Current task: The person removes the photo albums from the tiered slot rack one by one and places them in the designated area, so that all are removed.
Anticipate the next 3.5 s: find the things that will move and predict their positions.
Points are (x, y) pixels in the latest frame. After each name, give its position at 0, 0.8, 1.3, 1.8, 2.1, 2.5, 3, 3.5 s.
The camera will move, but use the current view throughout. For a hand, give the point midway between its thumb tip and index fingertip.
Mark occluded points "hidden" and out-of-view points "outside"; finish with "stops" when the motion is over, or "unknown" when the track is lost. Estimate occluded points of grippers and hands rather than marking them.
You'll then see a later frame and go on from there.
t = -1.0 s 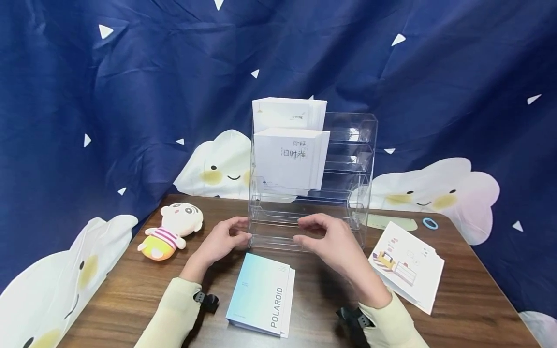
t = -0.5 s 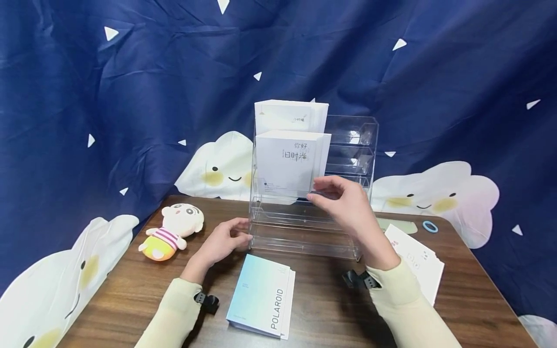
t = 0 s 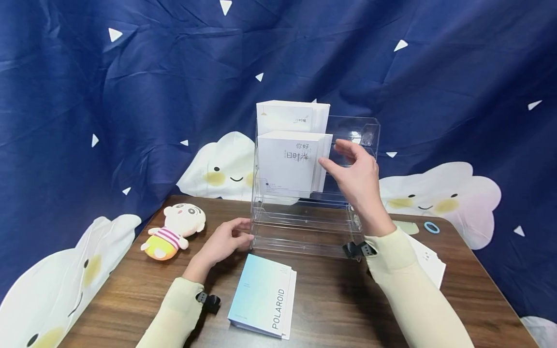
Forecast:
right hand: (334, 150) (322, 139) (320, 140) (319, 141) (319, 141) (317, 139) stops

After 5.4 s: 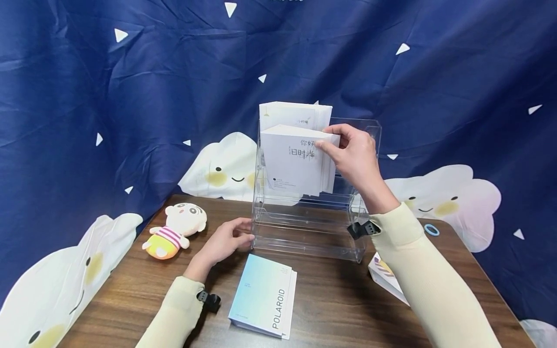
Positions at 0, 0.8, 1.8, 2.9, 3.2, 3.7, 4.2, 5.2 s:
white photo album with Chinese lettering: (297, 160) (310, 165) (327, 190) (339, 243) (338, 257) (339, 274) (340, 286) (336, 309)
right hand: (326, 138) (338, 143) (359, 170) (372, 224) (370, 234) (369, 247) (372, 254) (362, 274)

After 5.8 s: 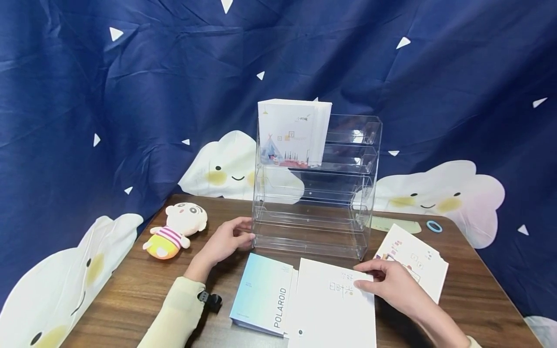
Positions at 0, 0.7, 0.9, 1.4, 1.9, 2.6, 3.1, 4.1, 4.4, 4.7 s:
right hand: (359, 277) (356, 278) (354, 277) (355, 277) (356, 277) (356, 277) (354, 270) (356, 210) (349, 192) (342, 173)

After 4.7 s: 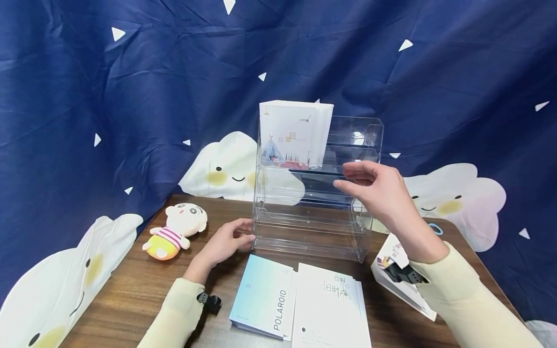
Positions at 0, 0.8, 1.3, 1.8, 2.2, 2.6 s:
right hand: (343, 175) (332, 139) (330, 120) (321, 118) (318, 115) (318, 113)

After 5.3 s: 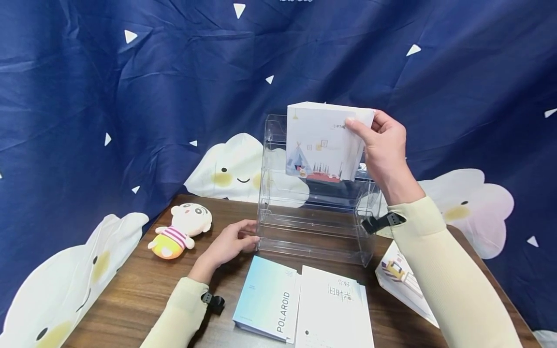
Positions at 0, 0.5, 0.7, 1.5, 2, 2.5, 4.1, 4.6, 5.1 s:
white photo album with blue tent illustration: (325, 143) (332, 160) (339, 170) (375, 217) (386, 249) (403, 287) (439, 331) stops
right hand: (355, 119) (364, 134) (370, 146) (416, 197) (426, 230) (443, 265) (481, 313) (481, 316) (476, 316)

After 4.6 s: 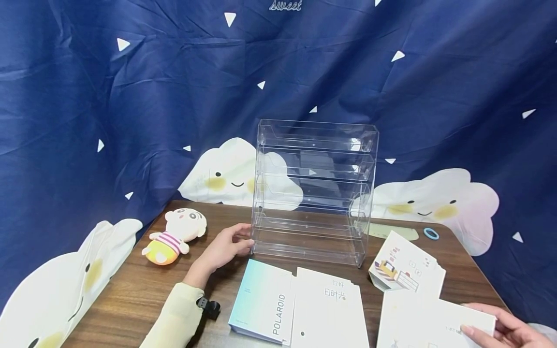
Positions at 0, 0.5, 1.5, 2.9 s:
white photo album with blue tent illustration: (431, 328) (428, 329) (408, 326) (406, 329)
right hand: (470, 311) (464, 311) (433, 313) (433, 318)

